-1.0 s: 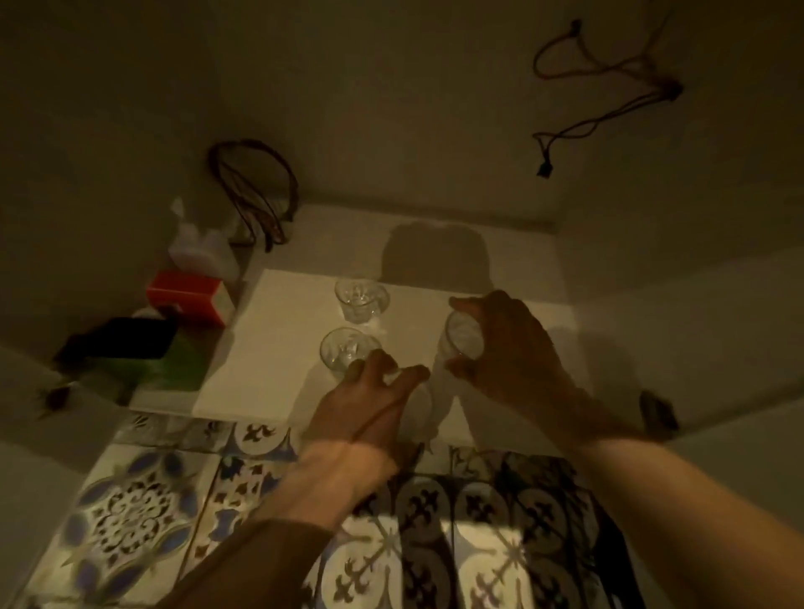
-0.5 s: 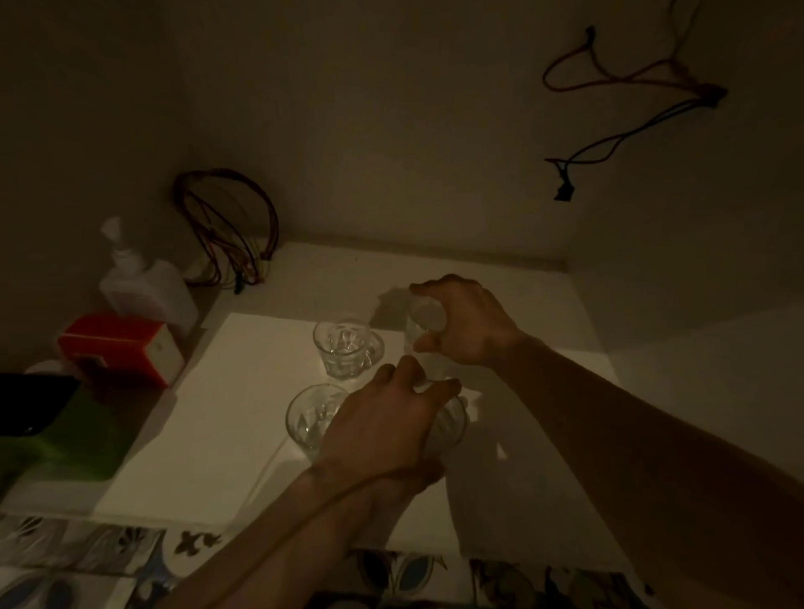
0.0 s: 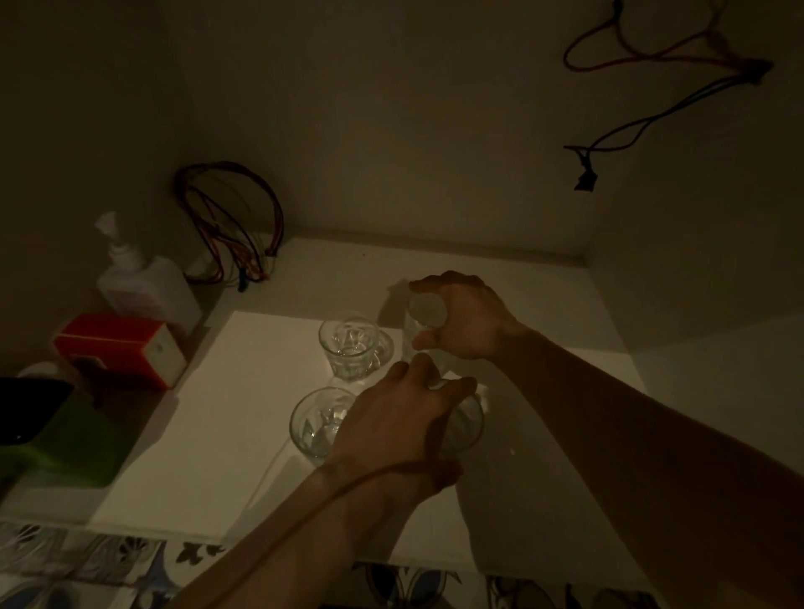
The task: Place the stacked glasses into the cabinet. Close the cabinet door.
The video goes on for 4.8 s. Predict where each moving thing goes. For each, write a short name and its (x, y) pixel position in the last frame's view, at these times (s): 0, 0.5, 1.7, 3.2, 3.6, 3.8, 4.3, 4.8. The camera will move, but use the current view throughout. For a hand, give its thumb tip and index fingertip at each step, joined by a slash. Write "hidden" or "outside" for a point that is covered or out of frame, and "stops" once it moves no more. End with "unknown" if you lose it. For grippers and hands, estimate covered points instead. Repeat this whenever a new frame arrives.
clear drinking glass: (426, 321) (426, 319) (445, 332) (445, 332) (445, 332) (445, 332) (445, 332) hidden
left hand: (466, 457)/(485, 365) (469, 460)/(477, 356) (442, 435)/(386, 365) unknown
right hand: (411, 343)/(412, 279) (396, 330)/(416, 274) (487, 414)/(505, 401) unknown

